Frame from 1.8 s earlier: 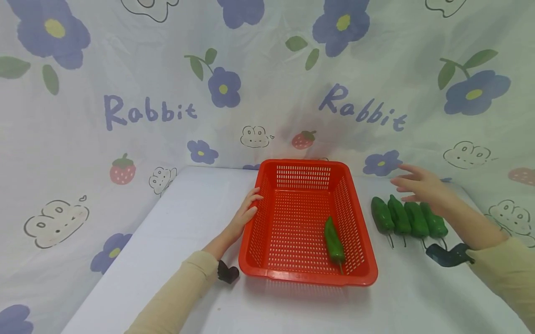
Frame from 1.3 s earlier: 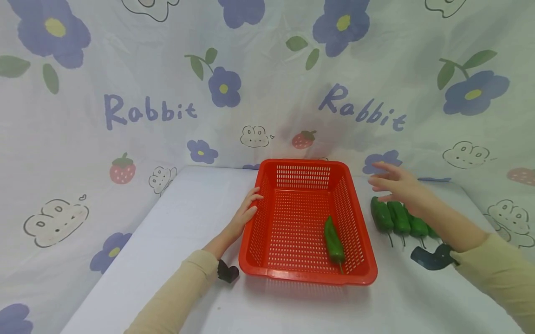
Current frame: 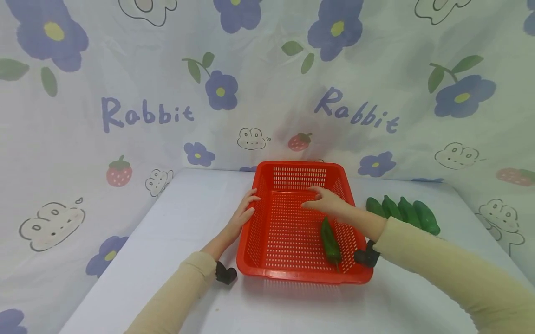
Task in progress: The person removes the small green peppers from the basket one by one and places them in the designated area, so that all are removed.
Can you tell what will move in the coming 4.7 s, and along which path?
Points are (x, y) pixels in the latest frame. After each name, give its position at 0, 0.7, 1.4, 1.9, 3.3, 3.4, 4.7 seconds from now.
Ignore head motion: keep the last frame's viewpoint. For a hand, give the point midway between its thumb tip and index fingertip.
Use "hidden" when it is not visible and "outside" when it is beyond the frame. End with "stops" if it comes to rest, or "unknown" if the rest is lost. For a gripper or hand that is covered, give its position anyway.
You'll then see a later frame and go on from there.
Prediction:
small green pepper: (329, 242) (329, 242) (321, 244) (314, 247) (306, 245) (306, 243) (310, 222)
right hand: (298, 197) (299, 206) (298, 214) (293, 236) (292, 242) (292, 241) (296, 216)

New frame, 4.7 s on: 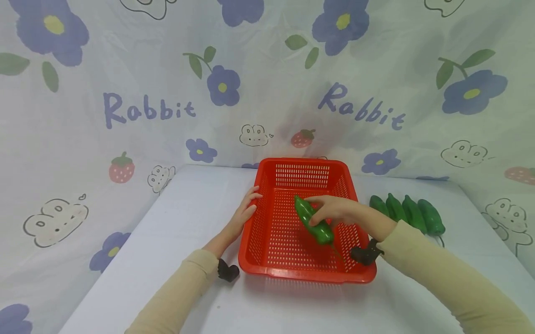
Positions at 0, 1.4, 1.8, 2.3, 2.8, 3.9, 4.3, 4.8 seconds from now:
small green pepper: (313, 221) (345, 201) (362, 196) (393, 193) (423, 197) (461, 201) (460, 205) (456, 212)
right hand: (299, 215) (334, 190) (354, 183) (387, 179) (420, 182) (463, 190) (465, 195) (460, 204)

